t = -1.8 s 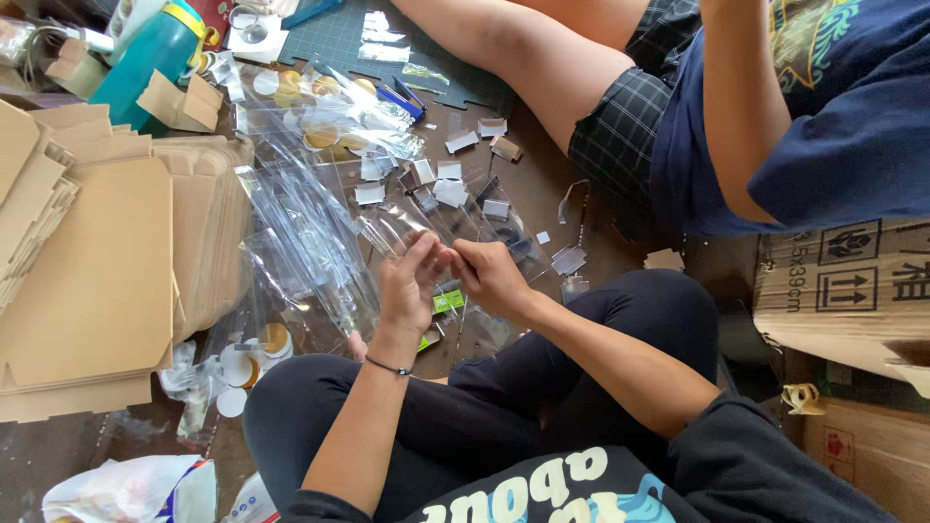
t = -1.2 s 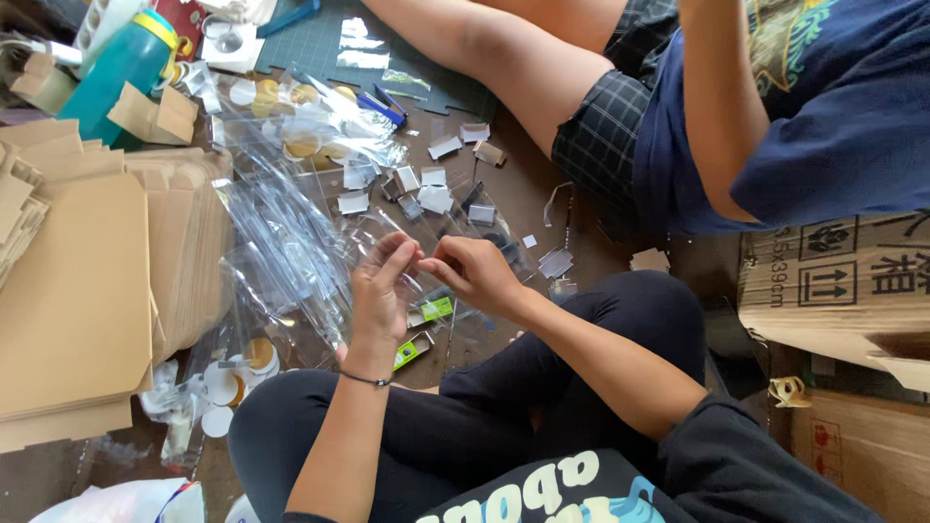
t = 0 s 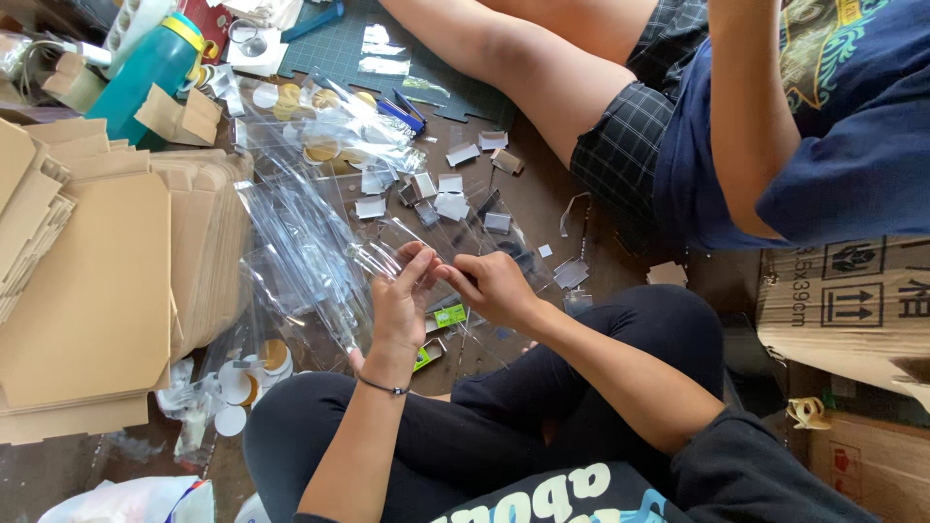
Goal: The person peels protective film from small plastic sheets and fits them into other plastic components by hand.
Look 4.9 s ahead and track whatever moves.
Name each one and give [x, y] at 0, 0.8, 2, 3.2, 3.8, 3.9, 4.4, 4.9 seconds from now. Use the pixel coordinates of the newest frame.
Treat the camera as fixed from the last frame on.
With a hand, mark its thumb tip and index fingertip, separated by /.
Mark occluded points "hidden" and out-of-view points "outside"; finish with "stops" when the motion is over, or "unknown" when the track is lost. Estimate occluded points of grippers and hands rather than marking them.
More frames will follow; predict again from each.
clear plastic sheet with fold lines: [403, 253] [399, 259] [402, 257] [424, 272] [438, 278] [445, 271] [454, 283] [449, 288]
left hand: [427, 252]/[419, 246] [427, 252]/[420, 247] [429, 253]/[424, 249] [412, 251]/[401, 234] [430, 255]/[421, 245] [438, 258]/[428, 248] [450, 269]/[446, 262] [444, 261]/[438, 257]
right hand: [442, 270]/[467, 285] [445, 274]/[469, 291] [445, 271]/[468, 291] [439, 280]/[451, 271] [447, 277]/[463, 281] [449, 273]/[465, 278] [458, 280]/[465, 289] [453, 280]/[462, 285]

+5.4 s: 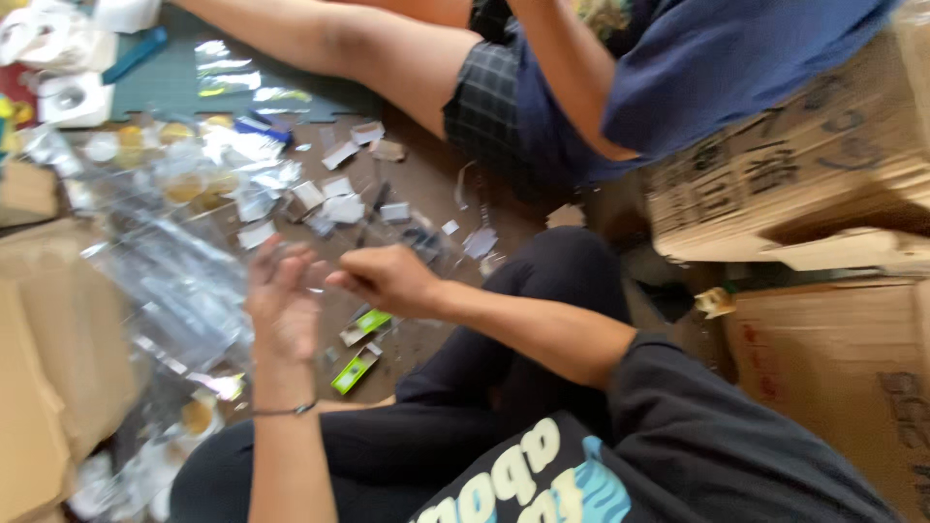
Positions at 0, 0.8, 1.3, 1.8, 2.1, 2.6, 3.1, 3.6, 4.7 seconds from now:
clear plastic sheet with fold lines: [308, 272] [288, 280] [327, 262] [324, 285] [279, 271] [309, 267] stops
left hand: [295, 257]/[278, 237] [249, 259]/[234, 251] [319, 268]/[313, 242] [311, 291]/[306, 273] [228, 305]/[238, 287] outside/[160, 516] outside/[237, 492] [313, 377]/[336, 349] [384, 329]/[392, 323]
right hand: [334, 275]/[361, 281] [323, 288]/[357, 295] [342, 272]/[368, 286] [379, 295]/[392, 292] [421, 340]/[436, 319] [430, 387]/[435, 352] [751, 499]/[705, 443] [563, 324]/[543, 284] [398, 228]/[399, 185]

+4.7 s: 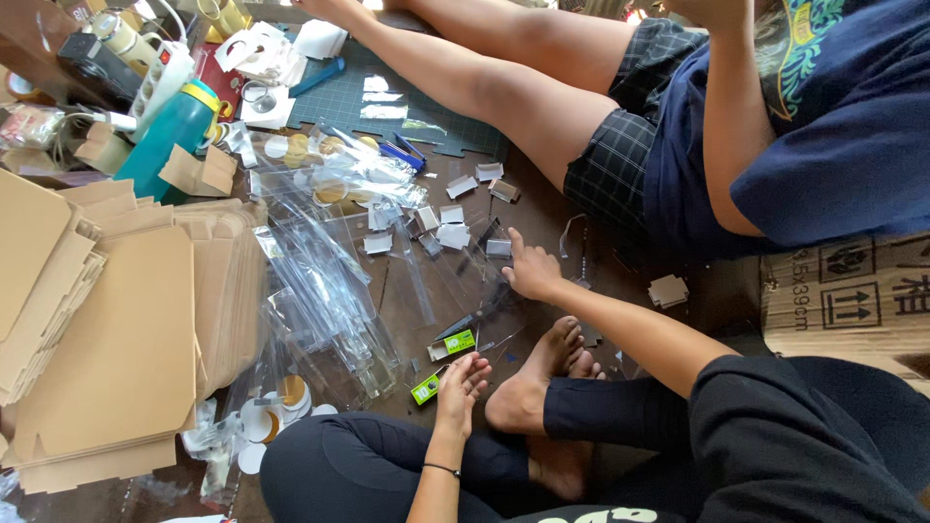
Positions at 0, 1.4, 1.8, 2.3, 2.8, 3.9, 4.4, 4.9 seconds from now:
clear plastic sheet with fold lines: [477, 279] [480, 280] [479, 279] [487, 312] [491, 354] [476, 352] [472, 348] [452, 297]
left hand: [468, 359]/[476, 355] [470, 358]/[477, 355] [472, 357]/[480, 354] [456, 352]/[478, 348] [470, 376]/[468, 360] [459, 371]/[459, 366] [469, 376]/[464, 362] [446, 343]/[443, 326]
right hand: [502, 269]/[511, 229] [497, 272]/[513, 273] [516, 262]/[518, 261] [535, 295]/[525, 293] [533, 334]/[533, 338] [512, 335]/[511, 337] [516, 335]/[513, 331] [506, 313]/[505, 304]

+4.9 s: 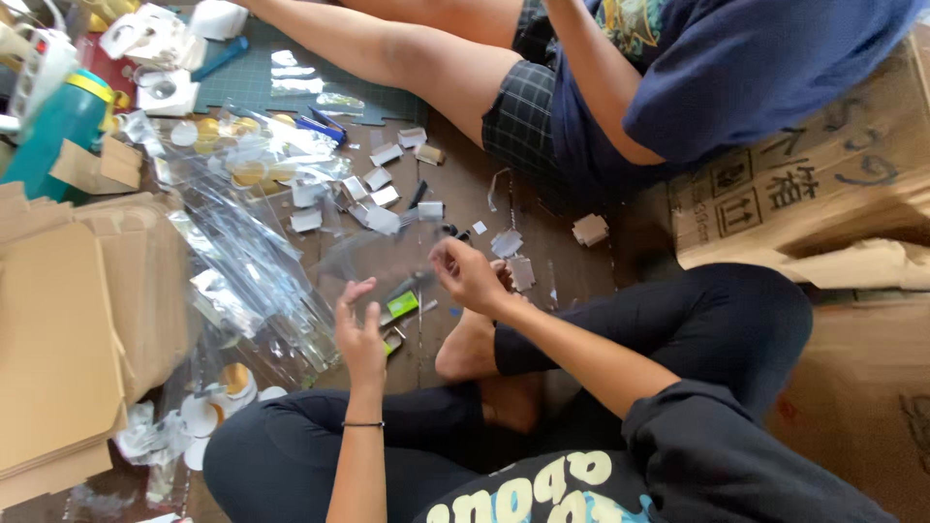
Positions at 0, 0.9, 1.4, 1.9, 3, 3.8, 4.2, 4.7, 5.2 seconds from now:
clear plastic sheet with fold lines: [381, 264] [361, 265] [358, 272] [363, 255] [377, 276] [352, 302] [355, 309] [344, 255] [350, 269]
left hand: [375, 306]/[370, 289] [366, 295]/[357, 283] [360, 298]/[354, 288] [361, 292]/[369, 286] [381, 281]/[399, 267] [344, 320]/[340, 332] [335, 324]/[319, 338] [308, 289]/[308, 277] [383, 303]/[397, 279]
right hand: [434, 271]/[431, 262] [418, 267]/[414, 253] [418, 267]/[411, 256] [430, 252]/[421, 244] [396, 259]/[409, 267] [367, 304]/[392, 286] [390, 304]/[433, 290] [392, 273]/[428, 259] [377, 309]/[374, 284]

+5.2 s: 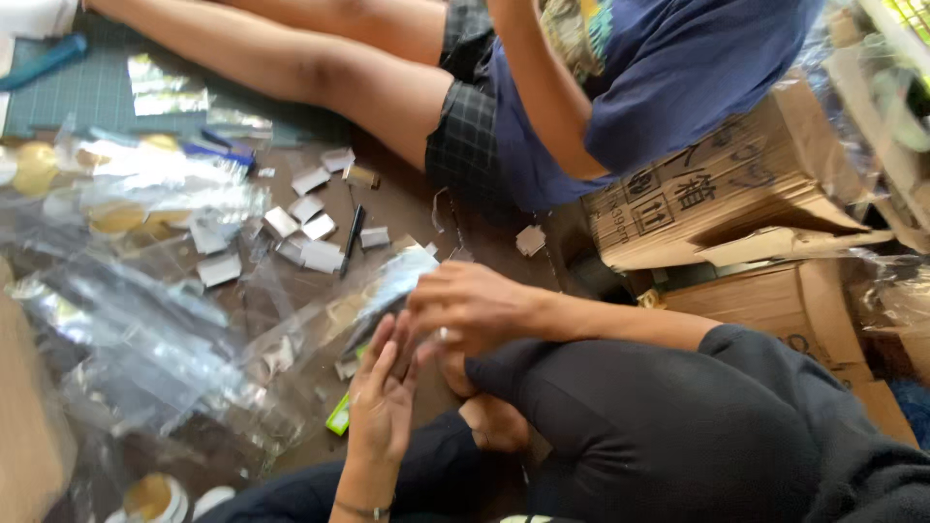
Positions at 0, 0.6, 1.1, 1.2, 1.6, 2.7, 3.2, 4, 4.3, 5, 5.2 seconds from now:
clear plastic sheet with fold lines: [356, 317] [354, 328] [365, 321] [372, 335] [412, 344] [389, 400] [327, 310] [319, 368] [329, 339] [349, 338] [371, 338]
left hand: [392, 349]/[394, 319] [393, 343]/[390, 314] [391, 370]/[390, 355] [392, 355]/[379, 333] [409, 354]/[405, 354] [373, 392]/[304, 426] [350, 355]/[349, 327] [407, 370]/[378, 339] [373, 360]/[366, 346] [374, 350]/[370, 346] [375, 351]/[374, 357]
right hand: [419, 359]/[408, 331] [400, 334]/[382, 304] [423, 307]/[415, 306] [425, 317]/[420, 320] [427, 339]/[424, 346] [433, 361]/[471, 331] [394, 320]/[401, 305] [383, 348]/[374, 325] [388, 335]/[389, 327] [396, 348]/[396, 333] [397, 348]/[401, 335]

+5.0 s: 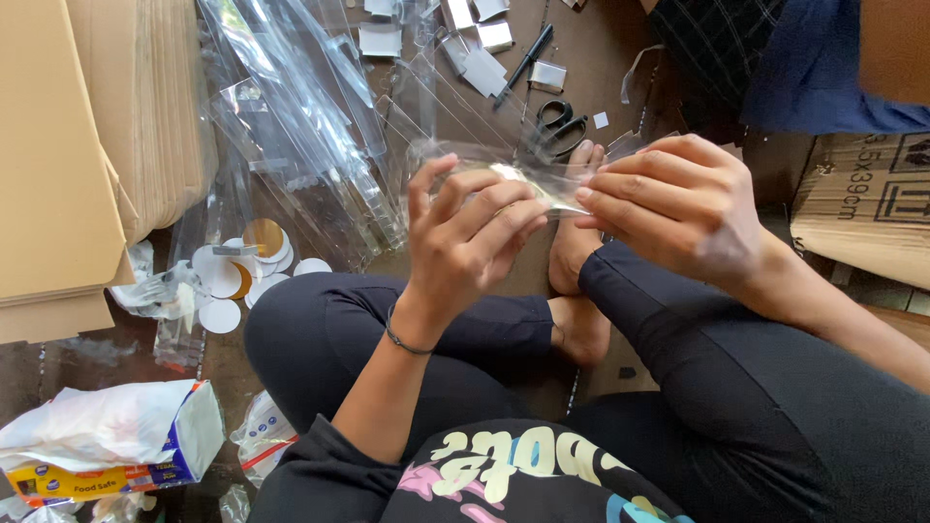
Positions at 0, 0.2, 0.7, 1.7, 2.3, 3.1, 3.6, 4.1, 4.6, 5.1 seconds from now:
clear plastic sheet with fold lines: [523, 182] [547, 193] [557, 212] [551, 235] [548, 160] [544, 205] [536, 219] [535, 189] [511, 201] [501, 197]
left hand: [544, 208]/[541, 202] [544, 209]/[537, 216] [534, 209]/[527, 216] [551, 234]/[534, 236] [490, 186]/[473, 159] [552, 246]/[551, 184] [550, 244]/[559, 214] [536, 206]/[521, 172] [471, 170]/[480, 177] [403, 154]/[407, 157]
right hand: [576, 219]/[581, 201] [574, 218]/[582, 205] [592, 191]/[599, 195] [565, 231]/[603, 228] [597, 180]/[611, 171] [578, 220]/[574, 164] [581, 227]/[583, 198] [566, 213]/[579, 207] [561, 198]/[583, 196] [560, 208]/[600, 214]

